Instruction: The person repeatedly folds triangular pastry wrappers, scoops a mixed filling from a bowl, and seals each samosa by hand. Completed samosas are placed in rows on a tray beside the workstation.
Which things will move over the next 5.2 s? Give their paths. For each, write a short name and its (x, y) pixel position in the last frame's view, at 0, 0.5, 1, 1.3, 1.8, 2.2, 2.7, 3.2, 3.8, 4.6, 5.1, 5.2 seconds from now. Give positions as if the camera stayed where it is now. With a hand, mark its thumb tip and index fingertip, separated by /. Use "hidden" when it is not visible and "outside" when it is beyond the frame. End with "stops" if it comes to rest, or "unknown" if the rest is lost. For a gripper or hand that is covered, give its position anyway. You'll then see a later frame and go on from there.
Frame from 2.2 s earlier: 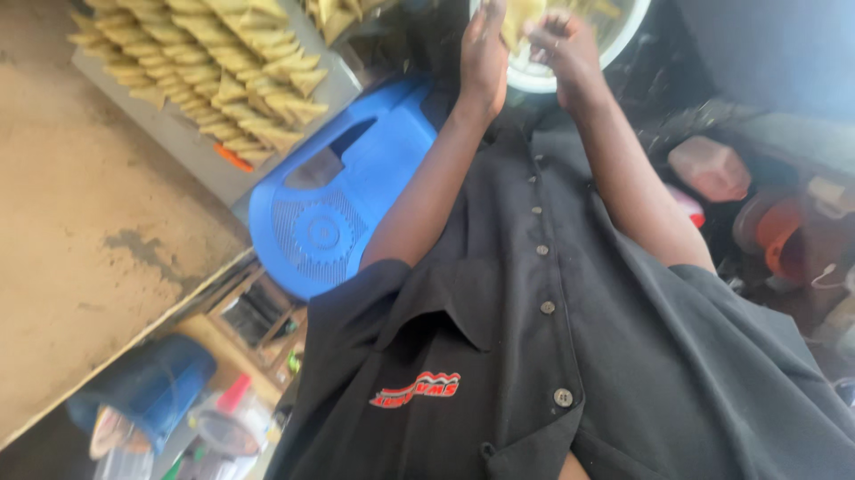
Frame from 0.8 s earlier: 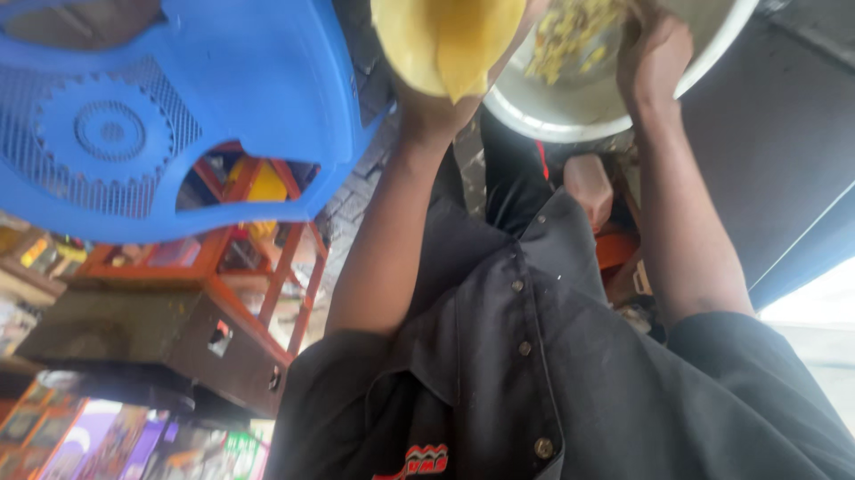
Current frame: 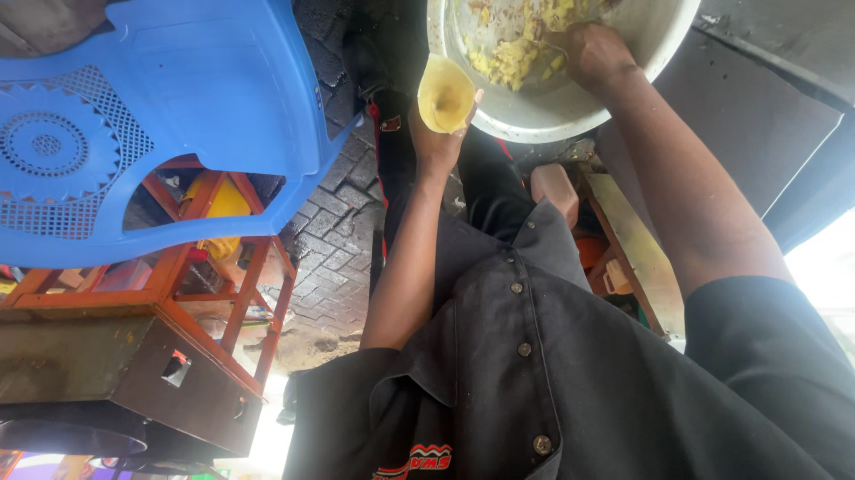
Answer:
samosa pastry wrapper: (446, 96) (434, 71) (576, 95) (588, 78) (414, 75) (427, 72) (444, 79) (603, 133) (749, 144) (790, 160) outside outside
metal spoon: (552, 43) (549, 87) (629, 120) (638, 103) (551, 65) (518, 51) (552, 96) (674, 195) (811, 228) outside outside outside
left hand: (478, 90)/(455, 80) (464, 85)/(441, 64) (586, 113)/(584, 70) (606, 103)/(606, 53) (450, 84)/(422, 55) (454, 85)/(421, 54) (464, 99)/(433, 58) (629, 168)/(625, 122) (740, 188)/(782, 117) (795, 192)/(830, 139) outside outside
right hand: (575, 45)/(551, 34) (586, 99)/(565, 90) (662, 169)/(660, 125) (661, 152)/(659, 111) outside (547, 48)/(523, 42) (586, 99)/(572, 103) (705, 251)/(710, 211) outside outside outside outside

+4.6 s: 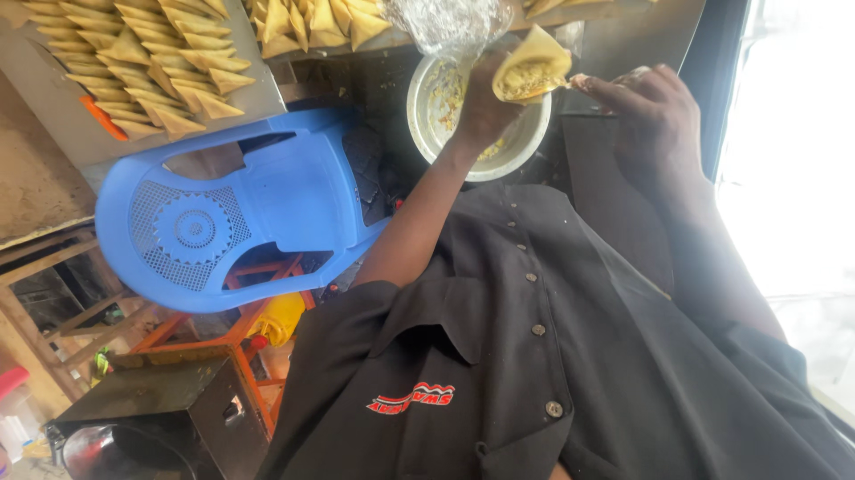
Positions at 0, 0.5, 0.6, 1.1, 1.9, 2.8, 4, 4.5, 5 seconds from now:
samosa pastry wrapper: (530, 69) (534, 53) (530, 34) (453, 28) (473, 87) (447, 189) (497, 138) (450, 104) (470, 16)
metal spoon: (564, 84) (579, 52) (564, 53) (550, 76) hidden hidden hidden hidden hidden
left hand: (547, 86)/(535, 53) (558, 62)/(550, 24) (549, 69)/(545, 29) (485, 64)/(466, 19) (509, 100)/(503, 61) (467, 231)/(461, 181) (509, 130)/(523, 118) (464, 104)/(479, 72) (482, 25)/outside
right hand: (619, 101)/(586, 79) (631, 83)/(599, 56) (619, 90)/(589, 62) (582, 98)/(564, 75) (551, 97)/(547, 75) (426, 231)/(436, 208) (495, 108)/(489, 73) (489, 127)/(497, 101) (522, 40)/(517, 38)

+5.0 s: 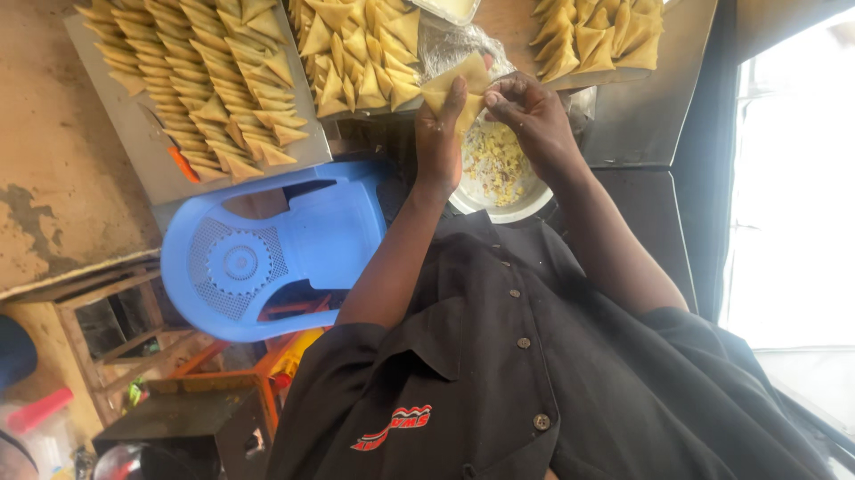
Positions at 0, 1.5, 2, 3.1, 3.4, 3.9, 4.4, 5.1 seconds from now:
samosa pastry wrapper: (457, 91) (429, 35) (542, 84) (558, 132) (554, 129) (524, 131) (526, 125) (538, 145)
left hand: (464, 95)/(474, 77) (437, 44)/(442, 21) (534, 93)/(561, 68) (553, 142)/(571, 115) (545, 141)/(561, 119) (522, 134)/(539, 111) (512, 138)/(518, 116) (544, 146)/(555, 122)
right hand: (491, 103)/(489, 103) (522, 11)/outside (598, 148)/(584, 88) (633, 144)/(640, 69) (586, 183)/(561, 124) (595, 165)/(580, 90) (575, 174)/(576, 104) (541, 136)/(544, 89)

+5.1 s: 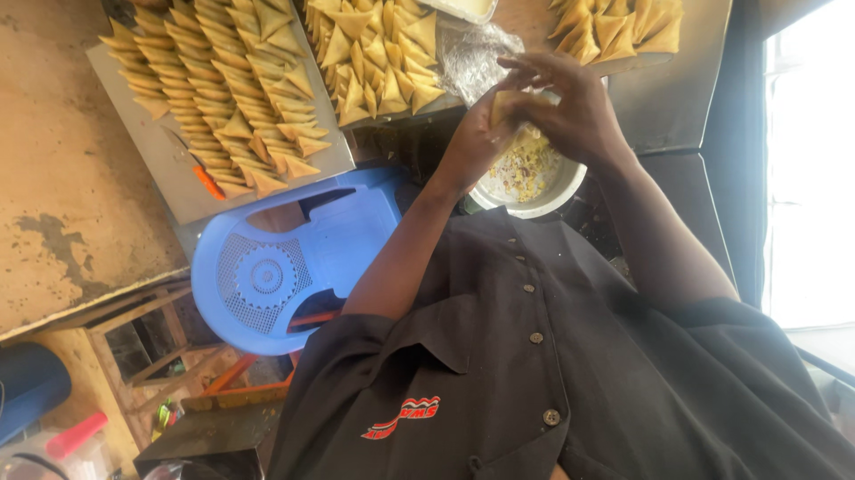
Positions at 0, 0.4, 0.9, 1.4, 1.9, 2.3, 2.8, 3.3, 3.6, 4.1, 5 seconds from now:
samosa pastry wrapper: (514, 111) (515, 115) (511, 114) (541, 146) (487, 119) (496, 119) (514, 81) (523, 44) hidden hidden hidden
stack of pastry wrappers: hidden hidden hidden hidden hidden hidden hidden (650, 294) (650, 294) (673, 262) (662, 63)
left hand: (523, 112)/(533, 88) (517, 122)/(525, 104) (515, 96)/(536, 101) (542, 141)/(552, 135) (491, 133)/(494, 129) (502, 134)/(500, 128) (512, 100)/(515, 87) (506, 69)/(528, 13) (511, 37)/outside (446, 93)/(437, 78) (568, 83)/(567, 75)
right hand: (512, 99)/(509, 53) (522, 100)/(531, 38) (529, 117)/(536, 80) (548, 109)/(550, 73) (524, 121)/(528, 80) (524, 129)/(526, 107) (541, 91)/(545, 82) (528, 63)/(556, 22) (580, 45)/(604, 24) (672, 276)/(652, 250) (660, 101)/(652, 84)

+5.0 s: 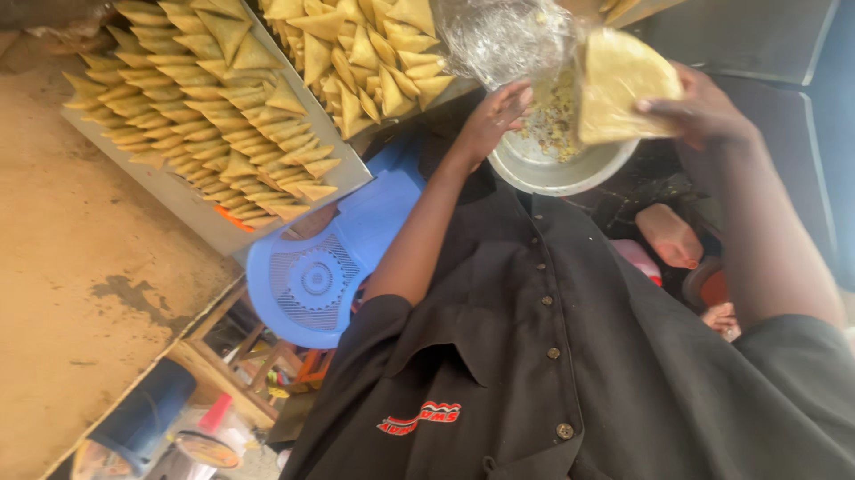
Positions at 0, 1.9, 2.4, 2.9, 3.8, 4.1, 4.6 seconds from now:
stack of pastry wrappers: (625, 88) hidden hidden hidden hidden hidden (479, 52)
clear plastic bag: (508, 37) hidden hidden hidden (501, 72) (506, 72) (483, 71)
left hand: (527, 105)/(531, 83) (490, 101)/(490, 87) unknown
right hand: (641, 114)/(637, 81) (561, 66)/(558, 61) unknown

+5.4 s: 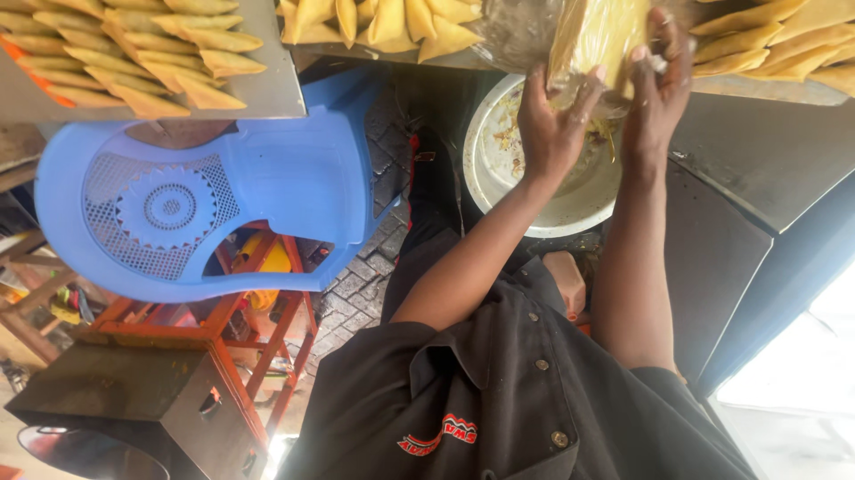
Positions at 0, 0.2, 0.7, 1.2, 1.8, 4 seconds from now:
stack of pastry wrappers: (596, 40) (666, 29) (669, 47) (730, 96) (685, 108) (675, 83)
clear plastic bag: (550, 40) (588, 24) (595, 26) (637, 38) (677, 55) (658, 43)
left hand: (603, 84)/(576, 62) (648, 94)/(626, 53) (546, 29)/(540, 16) (540, 37)/(523, 20) (662, 38)/(667, 19) (596, 147)/(615, 138)
right hand: (640, 60)/(656, 23) (666, 65)/(688, 19) (717, 40)/(729, 30) (758, 130)/(757, 95) (656, 140)/(663, 111) (709, 135)/(727, 121)

